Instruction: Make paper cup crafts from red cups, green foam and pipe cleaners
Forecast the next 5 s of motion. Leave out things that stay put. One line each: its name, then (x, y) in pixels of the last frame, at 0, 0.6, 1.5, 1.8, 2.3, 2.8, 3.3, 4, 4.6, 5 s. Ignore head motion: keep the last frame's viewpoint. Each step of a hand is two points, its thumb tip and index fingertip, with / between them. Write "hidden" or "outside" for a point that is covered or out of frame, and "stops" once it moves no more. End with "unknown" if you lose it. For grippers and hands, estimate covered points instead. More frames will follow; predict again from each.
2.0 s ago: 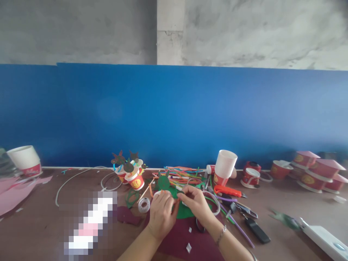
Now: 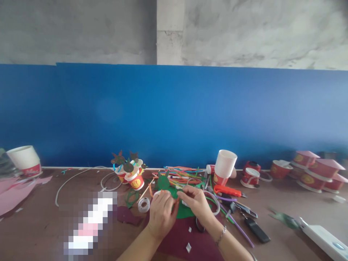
red paper cup craft with green foam head and orange arms: (167, 203) (166, 201) (172, 201) (175, 206) (175, 204) (174, 203) (175, 202) stops
coiled pale pink pipe cleaner: (210, 203) (210, 203) (210, 203) (210, 203) (210, 203) (208, 202) (197, 184) (188, 181) (188, 185) (187, 185)
left hand: (176, 199)/(175, 207) (174, 197)/(174, 201) (181, 215)/(187, 215) (166, 201)/(166, 187) (164, 188)/(162, 181) (167, 193)/(162, 180) (171, 193)/(172, 180) (181, 195)/(185, 183) (179, 194)/(176, 181) (180, 191)/(181, 192)
right hand: (178, 191)/(184, 200) (177, 192)/(180, 195) (181, 189)/(184, 197) (185, 185)/(188, 194) (190, 186)/(185, 183) (202, 192)/(206, 200) (196, 183)/(196, 188) (184, 188)/(178, 185) (184, 191)/(185, 197) (185, 191)/(186, 198)

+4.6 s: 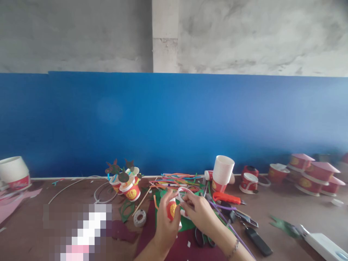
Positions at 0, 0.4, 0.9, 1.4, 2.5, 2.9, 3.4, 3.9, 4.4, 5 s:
red paper cup craft with green foam head and orange arms: (173, 211) (172, 212) (173, 212) (173, 213) (173, 215) (172, 215) (170, 220) stops
coiled pale pink pipe cleaner: (185, 196) (184, 195) (182, 198) (183, 199) (192, 195) (208, 208) stops
white glue tube: (185, 214) (185, 214) (185, 214) (185, 214) (185, 214) (187, 219) (186, 218) (184, 230) (182, 230) (185, 214)
left hand: (177, 205)/(173, 191) (177, 202)/(178, 202) (175, 203)/(177, 203) (174, 203)/(177, 205) (167, 197)/(172, 199) (172, 203)/(171, 197) (165, 204)/(165, 195) (167, 200)/(168, 194) (164, 193)/(162, 196) (159, 195)/(161, 192)
right hand: (181, 202)/(183, 208) (182, 201)/(184, 210) (183, 202)/(185, 211) (183, 204)/(185, 211) (188, 198)/(186, 199) (191, 218)/(187, 214) (194, 221)/(187, 216) (205, 197)/(201, 197) (190, 235)/(183, 221) (188, 223)/(187, 210)

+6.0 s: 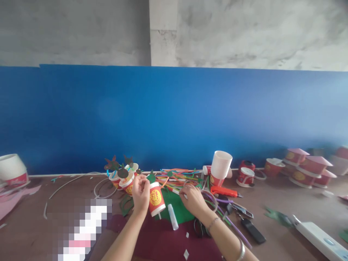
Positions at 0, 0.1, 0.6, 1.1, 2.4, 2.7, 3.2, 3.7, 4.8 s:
red paper cup craft with green foam head and orange arms: (156, 199) (154, 198) (156, 204) (178, 227) (169, 223) stops
coiled pale pink pipe cleaner: (208, 202) (208, 202) (208, 202) (192, 190) (207, 201) stops
white marker with red cap: (176, 191) (175, 191) (175, 191) hidden (183, 215) stops
left hand: (149, 180)/(146, 179) (147, 180)/(145, 179) (155, 184)/(154, 182) (175, 196)/(176, 194) (165, 186)/(167, 188) (165, 185)/(166, 188) (166, 184)/(166, 186) (171, 184)/(171, 189) (171, 185)/(169, 191)
right hand: (183, 193)/(180, 197) (177, 193)/(175, 198) (184, 193)/(178, 190) (196, 187)/(187, 185) (190, 204)/(185, 202) (191, 204)/(184, 198) (188, 193)/(182, 193) (177, 190)/(174, 194) (177, 191)/(174, 195)

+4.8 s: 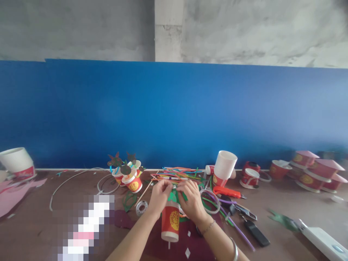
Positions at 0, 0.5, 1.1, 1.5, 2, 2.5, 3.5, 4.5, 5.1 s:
red paper cup craft with green foam head and orange arms: (171, 221) (171, 221) (171, 221) (171, 221) (172, 222) (171, 221) (171, 220) (171, 220) (177, 230)
left hand: (174, 183)/(172, 189) (176, 186)/(173, 186) (177, 187)/(175, 194) (177, 188)/(178, 193) (172, 186)/(174, 189) (171, 187)/(174, 191) (170, 184)/(170, 188) (159, 181)/(160, 182) (169, 202)/(168, 198)
right hand: (180, 190)/(176, 193) (178, 185)/(179, 193) (179, 183)/(180, 192) (180, 180)/(181, 191) (177, 186)/(173, 186) (177, 186)/(174, 190) (188, 189)/(185, 188) (180, 184)/(181, 186) (172, 196)/(171, 193)

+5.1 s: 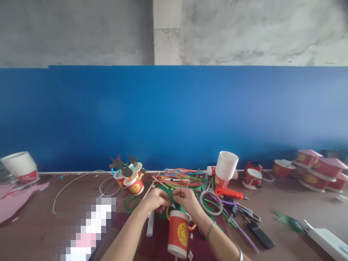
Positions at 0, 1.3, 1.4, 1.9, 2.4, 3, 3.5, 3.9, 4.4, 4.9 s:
red paper cup craft with green foam head and orange arms: (179, 233) (176, 230) (177, 226) (177, 210) (173, 203) (177, 209) (178, 214) (178, 213) (179, 212) (178, 210)
left hand: (171, 205)/(169, 200) (171, 198)/(167, 201) (170, 196)/(167, 199) (169, 186)/(168, 186) (165, 182)/(164, 187) (171, 185)/(170, 189) (173, 187)/(172, 191) (173, 185)/(172, 189) stops
right hand: (173, 198)/(172, 195) (181, 220)/(186, 221) (181, 217)/(185, 219) (181, 207)/(180, 211) (191, 181)/(190, 173) (187, 184)/(190, 195) (184, 187)/(186, 194) (185, 187)/(189, 195) (185, 187)/(186, 193) (184, 184)/(181, 190)

